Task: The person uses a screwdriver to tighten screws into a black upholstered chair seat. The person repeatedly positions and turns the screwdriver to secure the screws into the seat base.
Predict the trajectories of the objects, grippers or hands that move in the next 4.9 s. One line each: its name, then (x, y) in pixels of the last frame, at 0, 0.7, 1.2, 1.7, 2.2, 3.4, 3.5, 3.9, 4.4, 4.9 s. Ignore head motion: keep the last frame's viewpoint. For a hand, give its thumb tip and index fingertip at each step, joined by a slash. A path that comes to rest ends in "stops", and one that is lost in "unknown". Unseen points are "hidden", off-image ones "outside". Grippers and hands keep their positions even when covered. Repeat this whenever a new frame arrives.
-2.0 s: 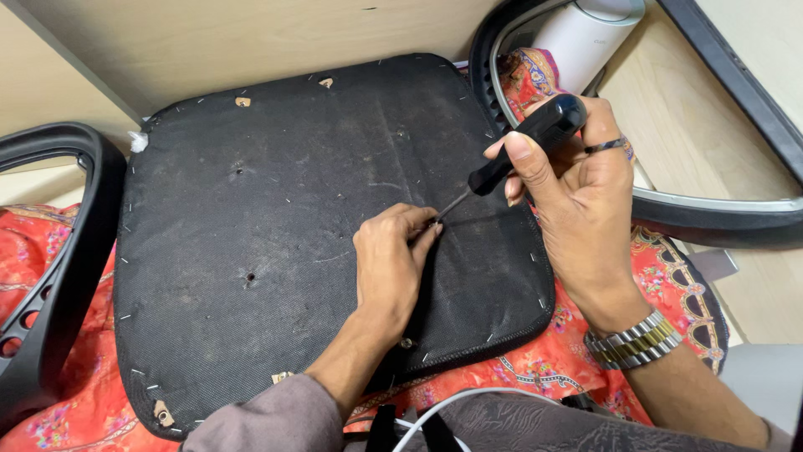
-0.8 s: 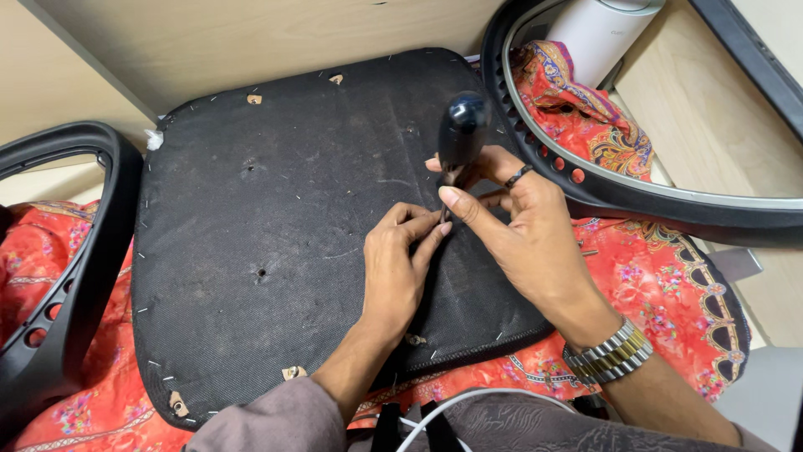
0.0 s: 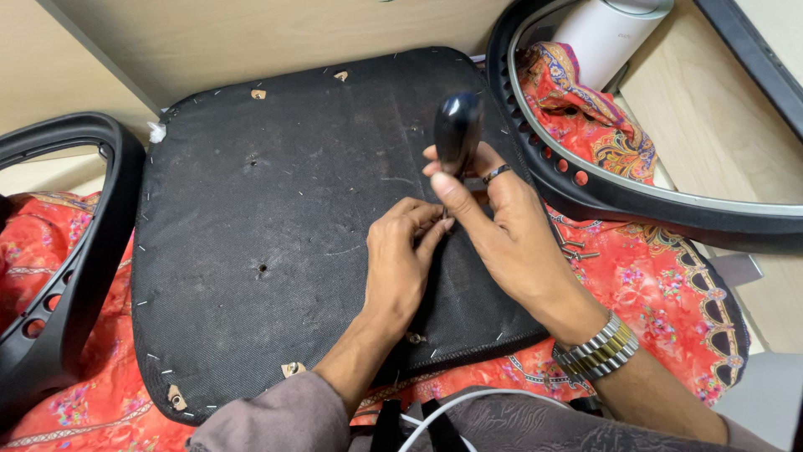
black-handled screwdriver: (454, 156) (449, 167) (462, 159) (480, 158) (477, 158) (467, 156) (483, 156) (478, 159) (469, 141) (460, 144)
right hand: (441, 183)/(435, 157) (443, 201)/(452, 181) (445, 190)/(438, 151) (462, 189)/(447, 159) (457, 196)/(460, 164) (442, 191)/(452, 170) (454, 189)/(449, 159) (459, 194)/(450, 172) (444, 183)/(453, 172) (456, 194)/(444, 172)

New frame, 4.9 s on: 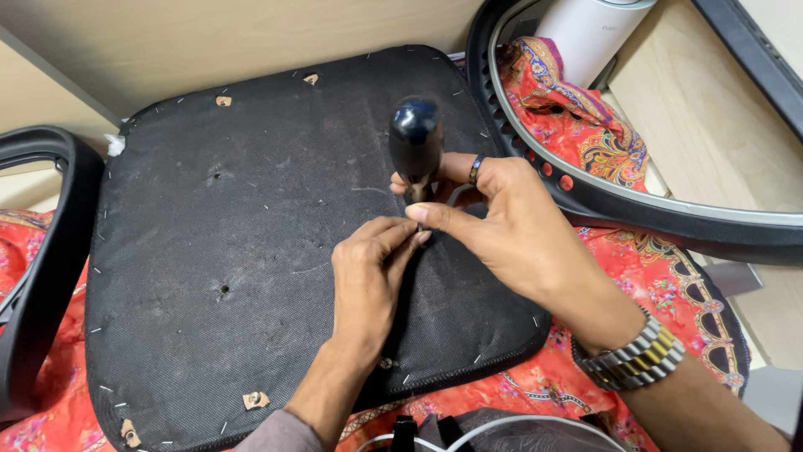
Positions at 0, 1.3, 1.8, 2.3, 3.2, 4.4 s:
black-handled screwdriver: (417, 158) (415, 162) (441, 159) (372, 171) (420, 139) (410, 140)
left hand: (425, 237)/(417, 227) (425, 236)/(417, 224) (423, 233)/(420, 218) (416, 236)/(412, 221) (423, 234)/(416, 229) (425, 231)/(424, 212)
right hand: (413, 215)/(402, 189) (400, 213)/(419, 185) (404, 191)/(407, 160) (380, 216)/(397, 196) (402, 184)/(399, 161) (399, 191)/(393, 166)

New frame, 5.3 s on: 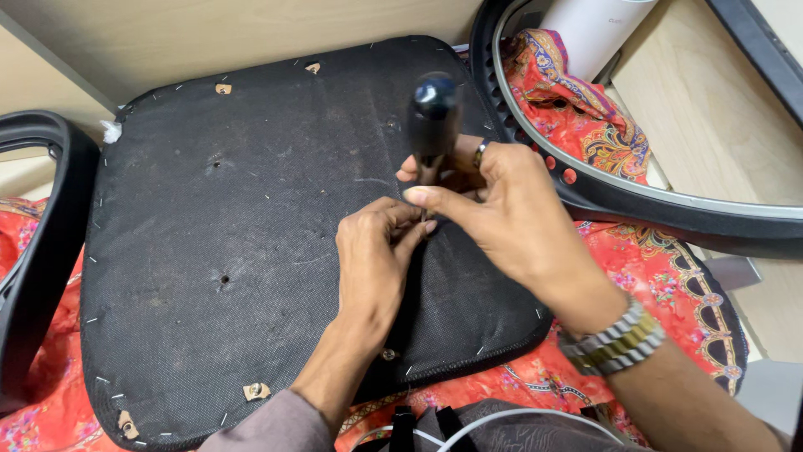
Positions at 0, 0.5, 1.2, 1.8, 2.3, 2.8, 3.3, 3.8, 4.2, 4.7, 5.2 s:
black-handled screwdriver: (432, 138) (380, 150) (400, 171) (429, 139) (377, 162) (440, 126) (466, 113) (435, 188) (442, 206) (421, 201) (399, 200)
left hand: (429, 223)/(422, 212) (414, 218)/(401, 216) (413, 220)/(414, 208) (424, 215)/(417, 217) (414, 224)/(410, 207) (423, 217)/(419, 211) (424, 221)/(419, 201) (420, 219)/(414, 216) (415, 220)/(416, 210) (416, 223)/(409, 216) (398, 212)/(385, 201)
right hand: (411, 195)/(410, 171) (384, 198)/(401, 183) (384, 197)/(422, 186) (412, 192)/(395, 174) (369, 193)/(418, 189) (396, 160)/(398, 149) (432, 154)/(421, 135) (430, 205)/(434, 198) (428, 215)/(433, 201) (430, 214)/(422, 182) (421, 234)/(421, 210)

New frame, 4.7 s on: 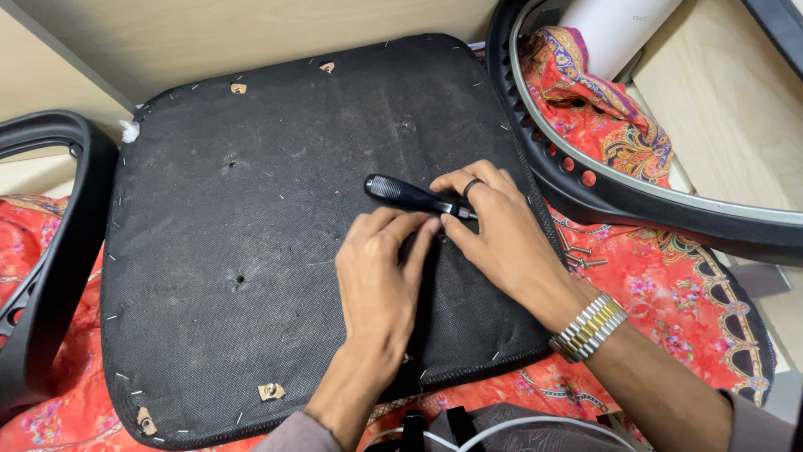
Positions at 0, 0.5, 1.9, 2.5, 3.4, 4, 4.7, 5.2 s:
black-handled screwdriver: (438, 206) (416, 205) (363, 219) stops
left hand: (432, 228)/(425, 221) (414, 217)/(400, 205) (433, 239)/(423, 222) (428, 239)/(425, 224) (423, 249)/(425, 223) stops
right hand: (446, 219)/(439, 186) (437, 239)/(437, 215) (435, 237)/(432, 215) (436, 225)/(446, 223) (429, 235)/(443, 216) (436, 234)/(448, 228) (432, 234)/(448, 227) (440, 235)/(441, 218)

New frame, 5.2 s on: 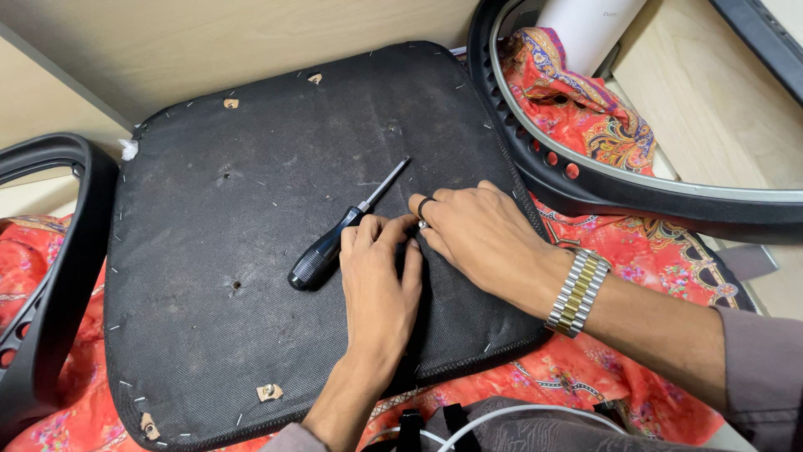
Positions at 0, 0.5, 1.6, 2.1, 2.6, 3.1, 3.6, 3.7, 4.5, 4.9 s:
left hand: (414, 242)/(415, 221) (414, 244)/(417, 221) (416, 241)/(412, 220) (417, 244)/(413, 211) (418, 243)/(413, 214) (415, 243)/(413, 213) (424, 238)/(413, 210) (428, 242)/(416, 216) (436, 226)/(428, 224) (421, 229)/(436, 207)
right hand: (425, 231)/(426, 215) (423, 236)/(439, 233) (422, 232)/(424, 222) (422, 234)/(434, 235) (418, 234)/(434, 222) (427, 233)/(431, 224) (414, 224)/(436, 230) (421, 220)/(450, 237) (445, 210)/(457, 217) (448, 218)/(457, 221)

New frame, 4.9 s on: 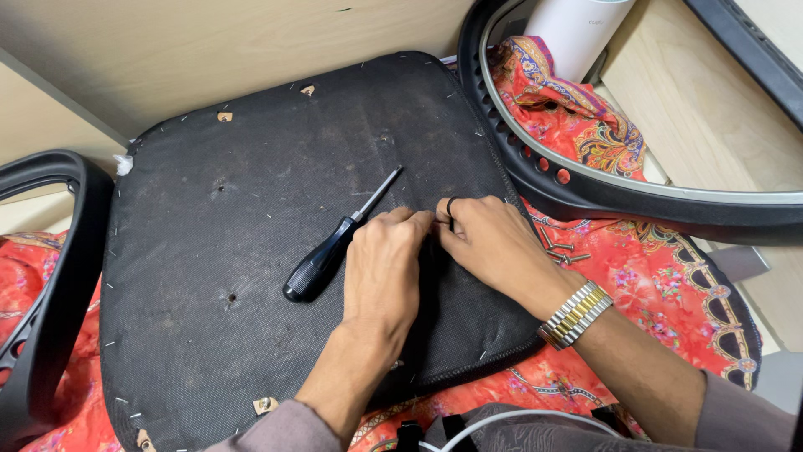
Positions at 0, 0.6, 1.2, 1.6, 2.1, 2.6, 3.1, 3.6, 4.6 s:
left hand: (413, 238)/(428, 216) (406, 243)/(393, 201) (404, 233)/(398, 212) (400, 234)/(399, 213) (402, 235)/(402, 217) (400, 235)/(399, 216) (406, 238)/(404, 222) stops
right hand: (440, 226)/(449, 229) (418, 245)/(412, 229) (414, 234)/(418, 223) (412, 236)/(425, 230) (418, 244)/(418, 228) (408, 238)/(434, 237) (425, 237)/(425, 228) (413, 239)/(425, 238) (413, 237)/(432, 236)

